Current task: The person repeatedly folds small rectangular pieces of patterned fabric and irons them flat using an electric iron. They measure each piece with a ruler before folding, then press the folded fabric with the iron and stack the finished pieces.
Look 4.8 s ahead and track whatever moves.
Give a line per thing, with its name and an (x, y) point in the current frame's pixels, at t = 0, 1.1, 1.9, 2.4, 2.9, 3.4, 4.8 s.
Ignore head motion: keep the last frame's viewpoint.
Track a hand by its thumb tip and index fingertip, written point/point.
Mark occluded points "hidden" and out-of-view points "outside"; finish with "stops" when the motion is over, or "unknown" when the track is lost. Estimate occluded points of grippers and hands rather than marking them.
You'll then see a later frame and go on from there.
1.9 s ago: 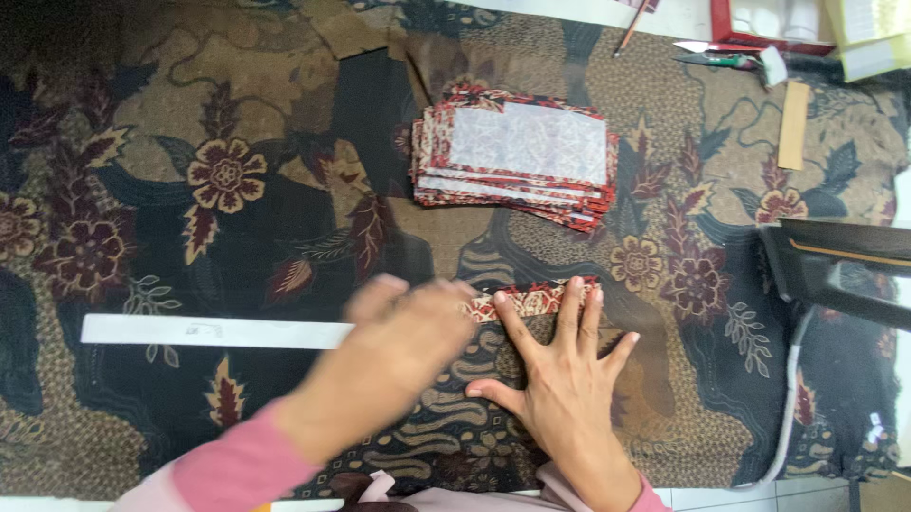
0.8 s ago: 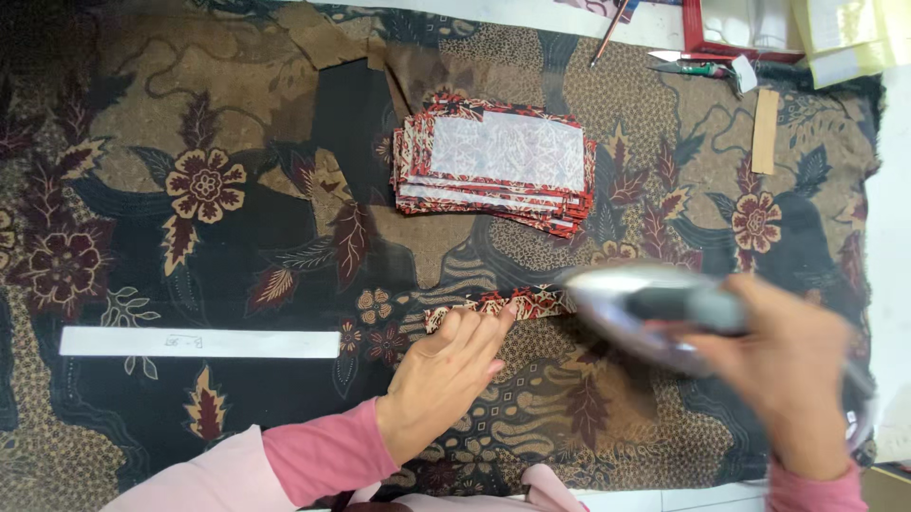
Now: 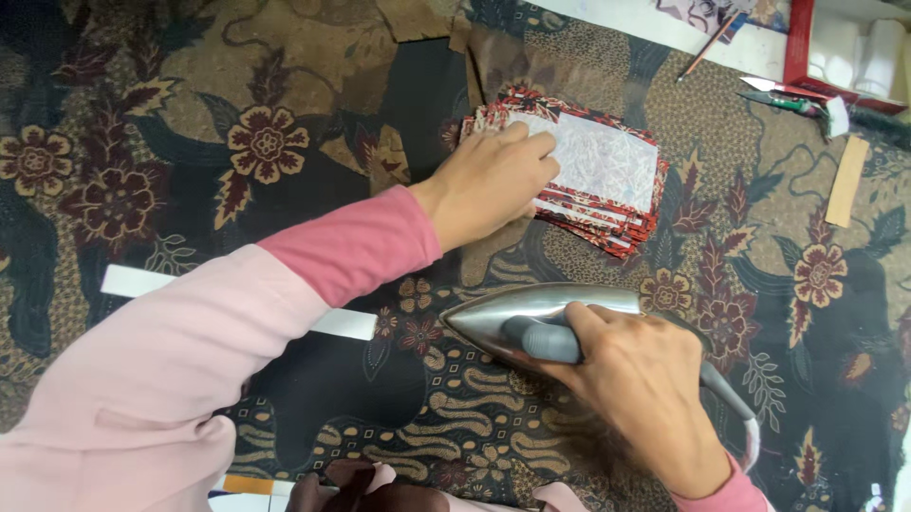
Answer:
grey electric iron: (562, 327) (618, 338) (701, 336) (793, 268) stops
white card ruler strip: (178, 290) (178, 290) (178, 290) (178, 290) (243, 322) (445, 386) (526, 342)
red patterned fabric piece: hidden (490, 321) (553, 321) (536, 336) (378, 224) stops
red patterned fabric piece: (581, 156) (583, 203) (577, 213) (577, 213) (567, 234) (535, 342) (538, 334)
left hand: (528, 194)/(534, 181) (515, 272)/(512, 268) (528, 312)/(534, 290) (508, 328)/(516, 315) (303, 332)/(312, 272) (470, 390)/(466, 364) (472, 396)/(487, 360)
right hand: (531, 353)/(577, 335) (591, 358)/(641, 340) (734, 339)/(751, 327) (737, 358)/(739, 351) (606, 324)/(586, 280) (560, 427)/(585, 378) (576, 389)/(591, 351)

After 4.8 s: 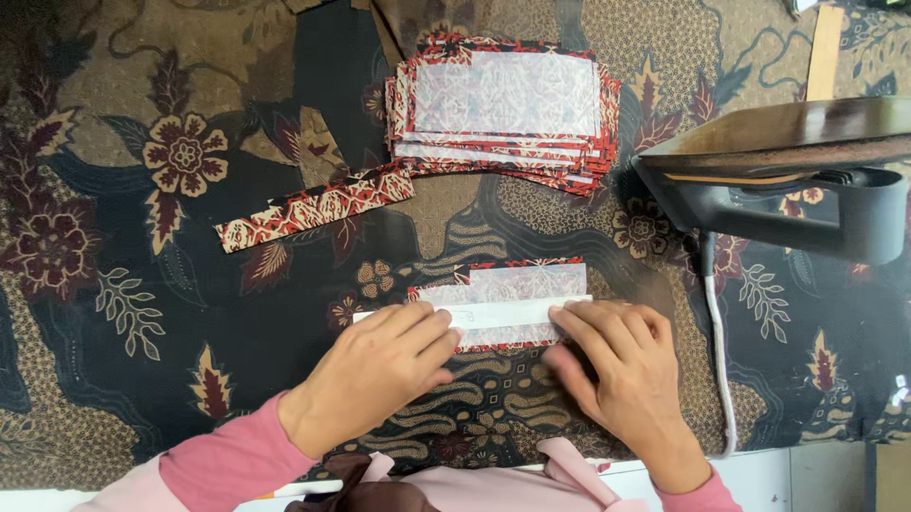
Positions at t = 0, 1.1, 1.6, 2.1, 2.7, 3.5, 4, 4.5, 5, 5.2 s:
grey electric iron: (790, 171) (790, 171) (790, 171) (790, 171) (790, 171) (790, 171) (790, 171) (790, 171) (714, 230) (624, 312)
white card ruler strip: (473, 316) (468, 312) (418, 319) (369, 326) (386, 322) (406, 317) (201, 348) (192, 360) stops
left hand: (440, 375)/(450, 337) (433, 331)/(436, 320) (431, 324)/(443, 307) (449, 347)/(455, 318) (427, 321)/(448, 293) (383, 317)/(418, 303) (157, 352)/(168, 304) (480, 358)/(481, 296) (472, 350)/(481, 296) (450, 344)/(472, 294)
right hand: (550, 351)/(559, 310) (558, 320)/(561, 309) (556, 310)/(563, 299) (540, 334)/(542, 307) (558, 297)/(551, 284) (439, 395)/(466, 283) (438, 389)/(464, 280) (504, 369)/(564, 283) (700, 269)/(764, 261) (577, 344)/(637, 321)

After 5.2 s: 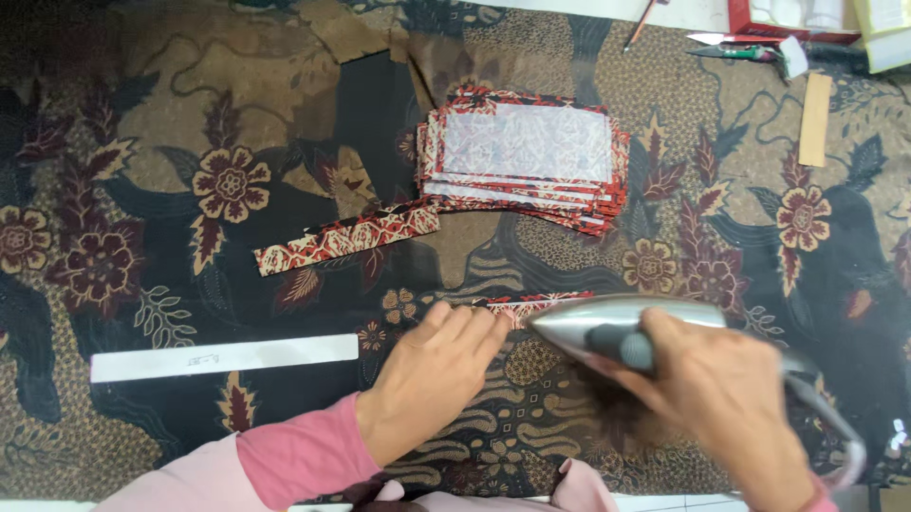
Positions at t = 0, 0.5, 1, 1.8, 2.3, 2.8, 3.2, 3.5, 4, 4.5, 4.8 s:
grey electric iron: (641, 336) (544, 337) (550, 335) (594, 341) (653, 351) (773, 293) (776, 236) (784, 223) stops
white card ruler strip: (225, 357) (225, 357) (225, 357) (225, 357) (225, 357) (225, 357) (225, 357) (225, 357) (247, 382) (417, 391) (497, 341)
red patterned fabric piece: (347, 238) (359, 241) (348, 251) (304, 290) (304, 290) (304, 290) (304, 290) hidden hidden hidden hidden
red patterned fabric piece: (512, 311) hidden hidden (459, 328) (459, 328) (542, 332) (355, 252) (287, 241) (279, 241) stops
red patterned fabric piece: (524, 142) (524, 142) (524, 142) (543, 154) (539, 214) (539, 214) (539, 214) (539, 214) (518, 273) (510, 333) (510, 333)
left hand: (479, 358)/(501, 310) (369, 259)/(350, 220) (380, 189)/(363, 162) (514, 177)/(509, 159) (511, 297)/(521, 288) (516, 333)/(518, 322) (352, 262)/(329, 227) (264, 255)/(253, 236) (287, 391)/(272, 354) (455, 408)/(446, 378) (438, 351)/(437, 333)
right hand: (599, 361)/(656, 340) (486, 365)/(530, 335) (498, 361)/(535, 331) (538, 357)/(567, 319) (596, 357)/(632, 331) (804, 279)/(799, 285) (775, 281)/(769, 319) (591, 329)/(591, 291) (528, 354)/(522, 315) (531, 403)/(537, 366) (603, 350)/(622, 332)

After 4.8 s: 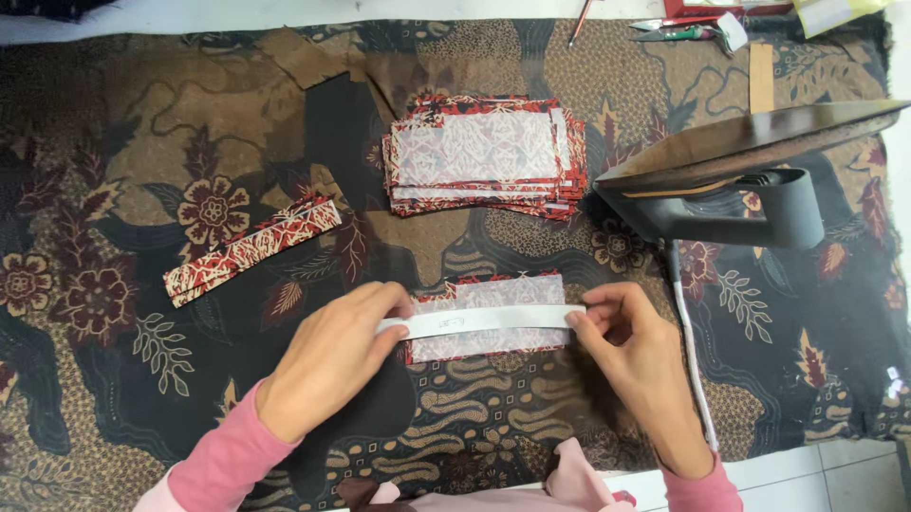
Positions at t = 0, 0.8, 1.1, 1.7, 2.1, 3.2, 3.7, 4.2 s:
white card ruler strip: (467, 320) (454, 314) (460, 313) (461, 313) (459, 304) hidden (555, 279) (379, 315)
red patterned fabric piece: (484, 316) (484, 316) (484, 310) (486, 308) (488, 303) (481, 297) (485, 301) (488, 300)
left hand: (407, 331)/(405, 315) (391, 328)/(408, 307) (427, 359)/(442, 324) (433, 354)/(434, 323) (422, 331)/(430, 313) (422, 311)/(435, 292) (427, 308)/(428, 296) (361, 322)/(399, 301)
right hand: (574, 320)/(590, 301) (566, 318)/(557, 301) (561, 335)/(536, 305) (531, 338)/(536, 308) (537, 311)/(542, 299) (539, 296)/(533, 280) (513, 315)/(518, 273) (441, 394)/(455, 291)

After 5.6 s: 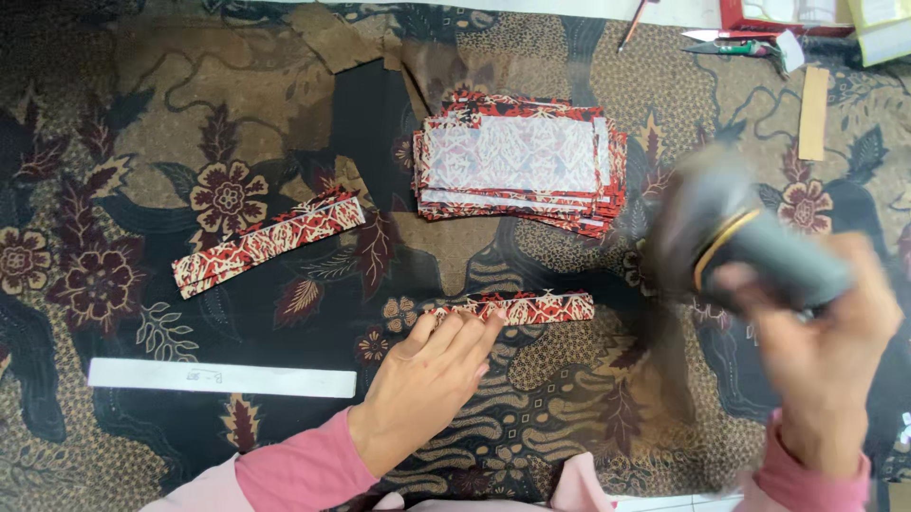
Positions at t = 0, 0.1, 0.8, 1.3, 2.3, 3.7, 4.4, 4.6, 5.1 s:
grey electric iron: (726, 239) (648, 306) (542, 318) (540, 323) (642, 325) (786, 238) stops
white card ruler strip: (222, 377) (222, 377) (222, 377) (222, 377) (222, 377) (222, 377) (237, 401) (354, 381) (492, 332)
red patterned fabric piece: (510, 310) (509, 310) hidden hidden (518, 311) (283, 248) stops
red patterned fabric piece: (510, 154) (510, 154) (522, 155) (537, 155) (540, 190) (546, 203) (502, 325) stops
left hand: (483, 365)/(495, 308) (480, 361)/(496, 309) (493, 209)/(498, 191) (498, 185)/(491, 174) (494, 301)/(496, 277) (502, 247)/(501, 241) (273, 400)/(261, 383) (382, 390)/(377, 373) (433, 337)/(433, 322)
right hand: (739, 272)/(779, 278) (653, 332)/(700, 308) (491, 353)/(529, 324) (499, 356)/(524, 323) (595, 338)/(640, 318) (750, 308)/(833, 315) (546, 370)/(514, 328) (529, 403)/(528, 336) (575, 332)/(607, 297)

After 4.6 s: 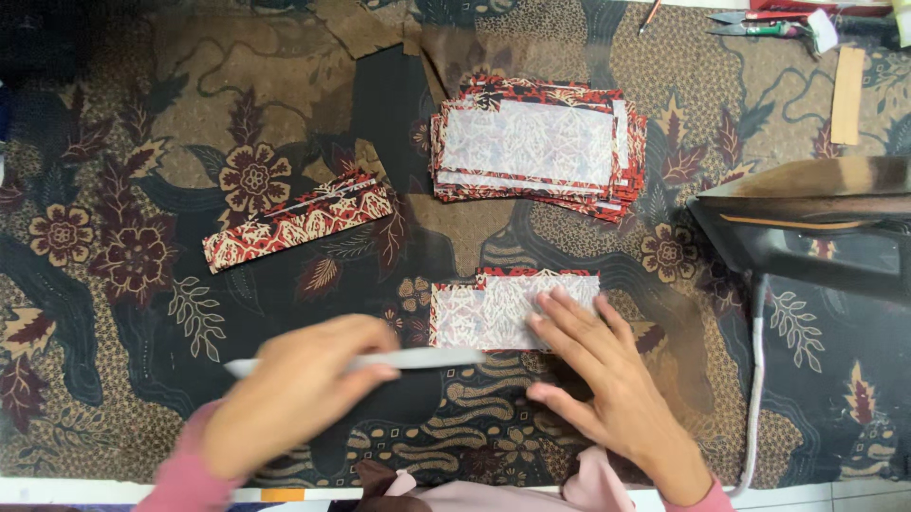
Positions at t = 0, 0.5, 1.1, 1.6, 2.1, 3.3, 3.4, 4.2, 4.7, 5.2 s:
white card ruler strip: (363, 361) (501, 317) (504, 318) (493, 313) (493, 315) hidden hidden (387, 306) hidden hidden
left hand: (390, 371)/(386, 355) (441, 321)/(441, 306) (439, 317)/(434, 305) (457, 362)/(474, 322) (470, 369)/(468, 330) (450, 311)/(460, 298) (449, 318)/(462, 304) (458, 340)/(469, 306) (455, 329)/(467, 305) (451, 324)/(465, 308)
right hand: (537, 390)/(536, 321) (587, 320)/(622, 285) (585, 320)/(629, 290) (572, 341)/(561, 308) (528, 383)/(566, 313) (566, 315)/(579, 302) (571, 317)/(582, 304) (534, 355)/(552, 303) (580, 333)/(559, 298) (578, 313)/(570, 296)

